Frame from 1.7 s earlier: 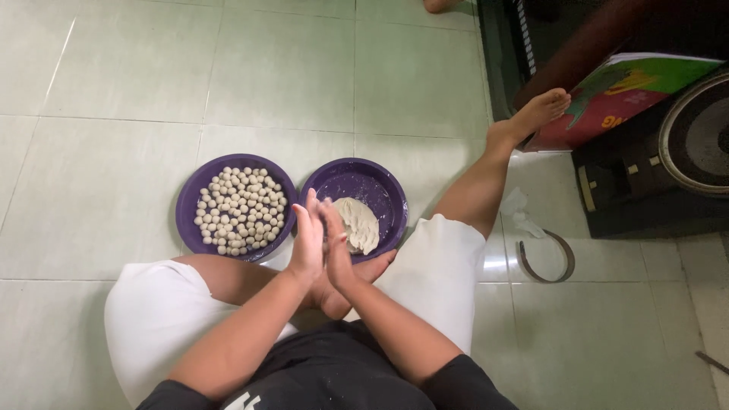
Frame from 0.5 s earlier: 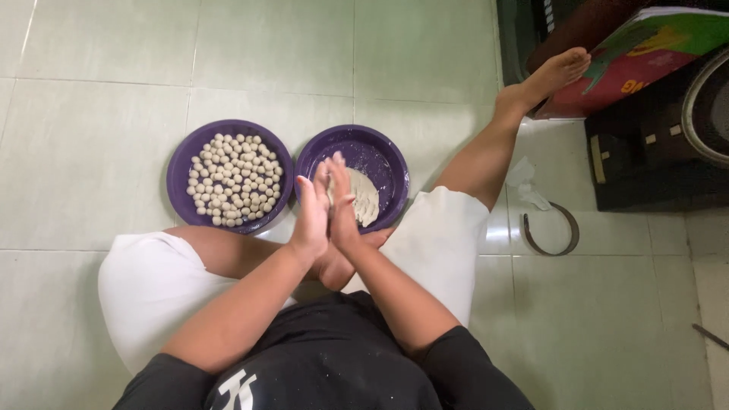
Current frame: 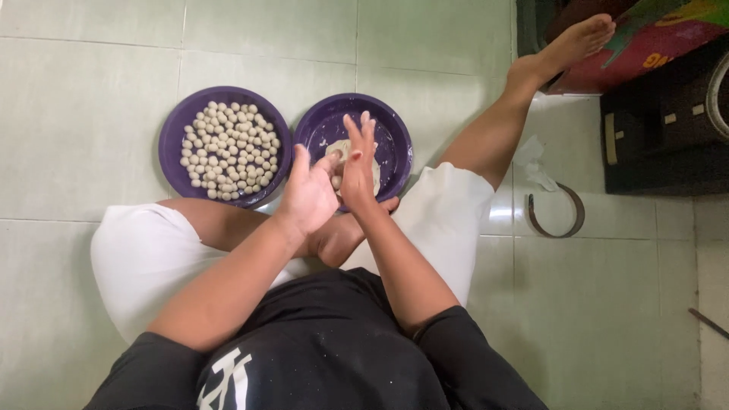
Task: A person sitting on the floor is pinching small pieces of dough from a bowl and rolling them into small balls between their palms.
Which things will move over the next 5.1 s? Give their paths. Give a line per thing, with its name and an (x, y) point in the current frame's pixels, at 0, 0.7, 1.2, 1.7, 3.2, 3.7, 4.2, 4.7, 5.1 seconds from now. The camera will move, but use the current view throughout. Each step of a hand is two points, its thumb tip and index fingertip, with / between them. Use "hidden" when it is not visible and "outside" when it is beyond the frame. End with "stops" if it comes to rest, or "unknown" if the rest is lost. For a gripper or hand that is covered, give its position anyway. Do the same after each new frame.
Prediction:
small white dough ball: (336, 181) (331, 177) (328, 175) (293, 190) hidden hidden hidden hidden hidden
left hand: (302, 143)/(348, 144) (328, 173)/(316, 150) (327, 177)/(318, 149) (290, 186)/(296, 176) (268, 162)/(303, 162) (263, 179)/(295, 168) (262, 160)/(312, 167) (268, 171)/(313, 182) (274, 176)/(317, 185)
right hand: (357, 154)/(346, 118) (316, 189)/(316, 168) (322, 184)/(322, 172) (343, 172)/(354, 161) (278, 202)/(277, 193) (290, 190)/(276, 151) (305, 198)/(284, 154) (322, 204)/(300, 154) (329, 200)/(294, 151)

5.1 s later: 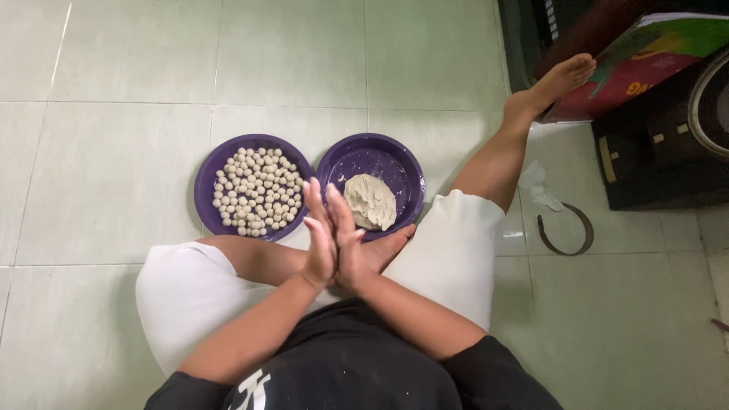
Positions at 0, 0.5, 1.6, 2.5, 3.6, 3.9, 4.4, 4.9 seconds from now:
left hand: (308, 208)/(345, 214) (314, 212)/(350, 216) (321, 206)/(353, 207) (192, 180)/(206, 172) (199, 182)/(211, 180) (201, 184)/(213, 182) (208, 184)/(221, 182) (214, 182)/(226, 181)
right hand: (363, 225)/(328, 185) (344, 218)/(319, 185) (364, 235)/(338, 188) (359, 212)/(369, 188) (359, 205)/(357, 189) (361, 203)/(363, 201) (379, 196)/(385, 196) (375, 196)/(381, 192)

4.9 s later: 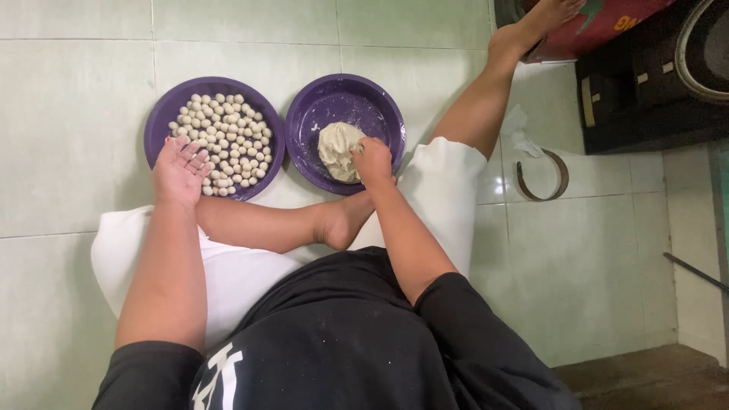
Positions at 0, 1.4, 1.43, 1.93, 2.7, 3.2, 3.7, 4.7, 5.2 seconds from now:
left hand: (169, 138)/(184, 137) (177, 138)/(190, 137) (179, 138)/(191, 137) (244, 120)/(281, 133) (269, 154)/(297, 145) (294, 183)/(272, 156) (254, 160)/(292, 158) unknown
right hand: (354, 149)/(360, 144) (354, 159)/(364, 160) (354, 160)/(364, 160) (304, 174)/(301, 158) (285, 179)/(271, 160) (277, 204)/(258, 167) (292, 202)/(275, 162) (287, 189)/(288, 152) (321, 177)/(294, 145)

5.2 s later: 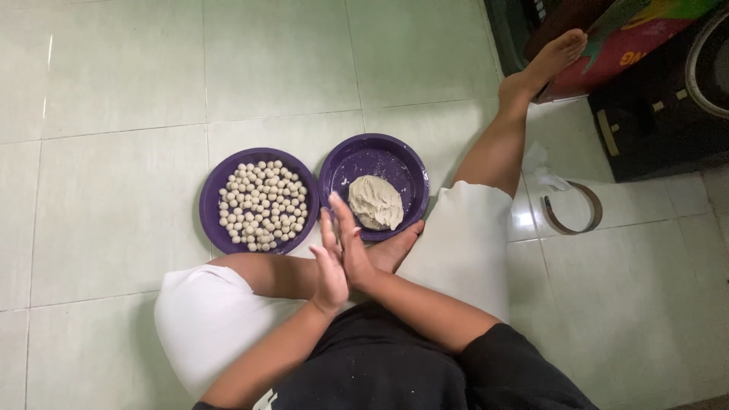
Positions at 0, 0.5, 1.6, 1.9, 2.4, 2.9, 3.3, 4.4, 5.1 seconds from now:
left hand: (307, 242)/(325, 211) (310, 244)/(326, 210) (323, 243)/(338, 210) (313, 242)/(328, 208) (327, 239)/(333, 213) (326, 236)/(332, 209) (326, 235)/(332, 210) (324, 214)/(348, 214) (249, 211)/(250, 209)
right hand: (357, 223)/(331, 196) (339, 244)/(327, 206) (337, 237)/(323, 199) (335, 237)/(319, 200) (345, 240)/(321, 201) (361, 247)/(328, 205) (360, 240)/(326, 196) (330, 252)/(316, 214) (380, 223)/(381, 216)

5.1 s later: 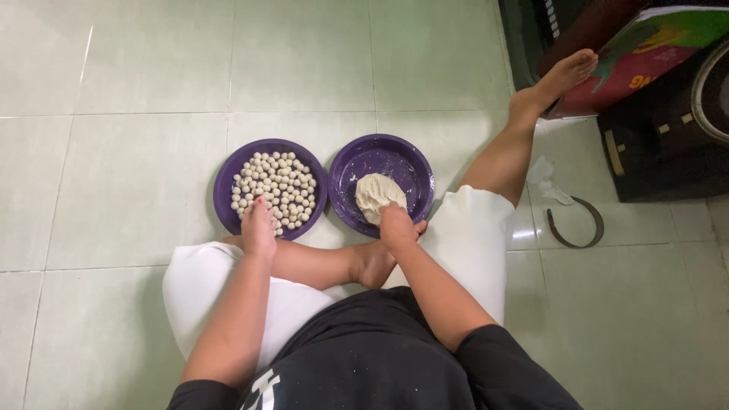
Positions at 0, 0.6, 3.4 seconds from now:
left hand: (261, 198)/(262, 198) (279, 199)/(280, 197) (321, 207)/(347, 198)
right hand: (383, 223)/(385, 217) (395, 224)/(392, 224) (354, 239)/(323, 200)

